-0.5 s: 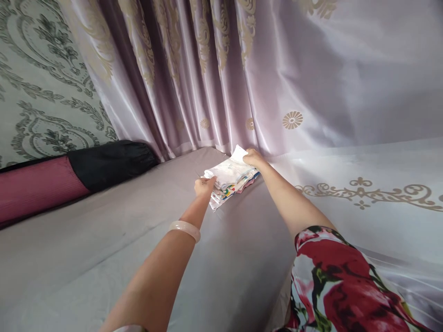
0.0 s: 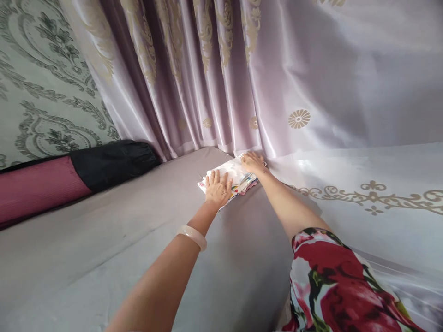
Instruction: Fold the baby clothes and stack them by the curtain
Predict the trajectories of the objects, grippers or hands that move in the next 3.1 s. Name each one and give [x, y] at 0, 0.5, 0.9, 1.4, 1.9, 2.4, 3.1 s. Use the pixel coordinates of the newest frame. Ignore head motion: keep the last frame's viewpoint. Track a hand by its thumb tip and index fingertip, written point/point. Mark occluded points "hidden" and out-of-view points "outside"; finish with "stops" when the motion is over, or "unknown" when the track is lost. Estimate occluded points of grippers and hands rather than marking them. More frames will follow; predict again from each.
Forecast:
left hand: [230, 181]/[226, 174] [232, 185]/[227, 176] [191, 209]/[188, 198] unknown
right hand: [243, 158]/[242, 157] [244, 162]/[243, 160] [227, 164]/[229, 161] [227, 167]/[230, 164] unknown

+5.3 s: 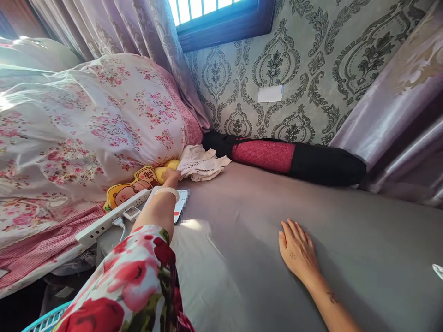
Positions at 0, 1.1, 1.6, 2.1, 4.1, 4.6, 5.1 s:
white long-sleeved baby shirt: [199, 163] [246, 174] [278, 208] [285, 215] [321, 238] [326, 236] [322, 232]
left hand: [179, 170]/[176, 170] [236, 159]/[238, 161] [278, 186]/[279, 190] [293, 197]/[288, 196] [300, 216]/[297, 221] [302, 211]/[295, 217] [284, 194]/[277, 195]
right hand: [283, 234]/[283, 223] [283, 234]/[284, 221] [287, 226]/[305, 210] [315, 223]/[303, 214] [360, 226]/[356, 226] [366, 228]/[364, 234] [413, 248]/[380, 233]

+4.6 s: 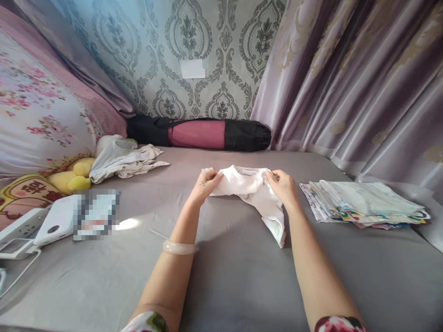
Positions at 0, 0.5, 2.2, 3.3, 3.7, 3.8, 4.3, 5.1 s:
white long-sleeved baby shirt: [248, 187] [236, 186] [230, 152] [243, 169] [232, 174] [230, 167] [237, 156] [227, 204]
left hand: [225, 173]/[223, 180] [198, 161]/[199, 165] [193, 107]/[190, 111] [199, 126]/[197, 132] [197, 111]/[192, 117] [196, 110]/[192, 116] [183, 109]/[189, 111] [113, 97]/[121, 91]
right hand: [267, 173]/[268, 177] [273, 174]/[265, 172] [289, 113]/[289, 122] [289, 140]/[286, 143] [282, 120]/[278, 126] [278, 119]/[276, 125] [282, 115]/[280, 114] [341, 122]/[328, 118]

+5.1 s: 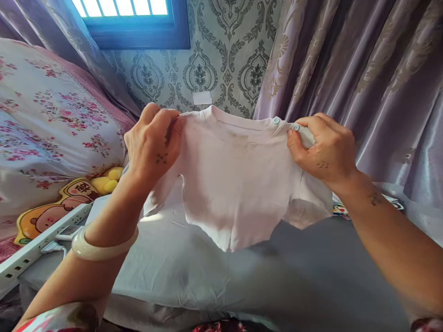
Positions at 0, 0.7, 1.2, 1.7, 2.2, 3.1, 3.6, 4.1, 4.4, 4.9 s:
white long-sleeved baby shirt: [235, 180] [231, 217] [229, 218] [229, 211] [229, 210] [229, 203] stops
left hand: [183, 123]/[181, 119] [210, 169]/[210, 170] [208, 174]/[209, 175] [210, 172]/[211, 173] [210, 173]/[210, 175] [195, 186]/[189, 190] [187, 204]/[182, 203] [182, 196]/[180, 193] [174, 176]/[174, 172] [178, 186]/[171, 177]
right hand: [293, 132]/[289, 130] [255, 173]/[255, 174] [250, 177]/[250, 179] [248, 175]/[248, 177] [246, 176]/[247, 177] [273, 193]/[277, 198] [281, 200]/[286, 203] [279, 182]/[280, 181] [278, 182]/[278, 178] [282, 191]/[293, 184]

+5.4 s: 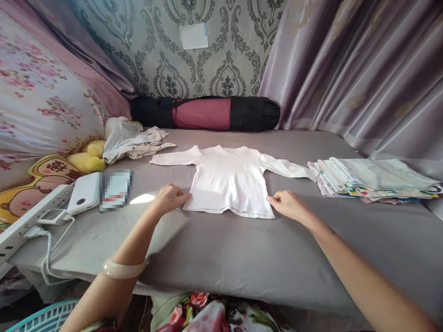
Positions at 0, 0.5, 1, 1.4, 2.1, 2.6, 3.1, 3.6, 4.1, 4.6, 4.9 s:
left hand: [191, 195]/[183, 202] [191, 202]/[176, 208] [231, 198]/[230, 187] [244, 203]/[236, 186] [236, 194]/[227, 180] [235, 189]/[223, 178] [230, 189]/[221, 177] [231, 188]/[221, 176] [222, 183]/[210, 173] [219, 183]/[211, 173] [218, 183]/[210, 173]
right hand: [268, 198]/[278, 208] [268, 208]/[279, 213] [245, 190]/[239, 185] [239, 179]/[241, 170] [235, 162]/[238, 155] [235, 154]/[238, 151] [197, 166]/[189, 169] [201, 166]/[198, 170] [207, 160]/[202, 160] [208, 153]/[212, 148] [214, 150]/[217, 145]

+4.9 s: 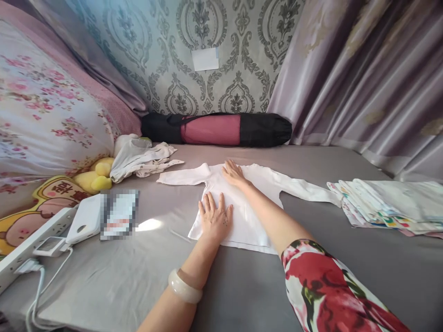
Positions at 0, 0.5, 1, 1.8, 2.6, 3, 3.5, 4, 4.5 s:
left hand: [229, 207]/[220, 194] [248, 217]/[241, 201] [267, 234]/[259, 212] [265, 206]/[263, 206] [270, 189]/[269, 187] [273, 183]/[271, 179] [275, 181]/[272, 177] [276, 185]/[277, 180] [276, 186]/[275, 178]
right hand: [224, 168]/[226, 162] [249, 174]/[256, 168] [262, 196]/[261, 185] [282, 195]/[275, 188] [334, 200]/[334, 193] [328, 200]/[330, 198] [331, 201]/[334, 195] [330, 201]/[337, 201] [328, 200]/[333, 198]

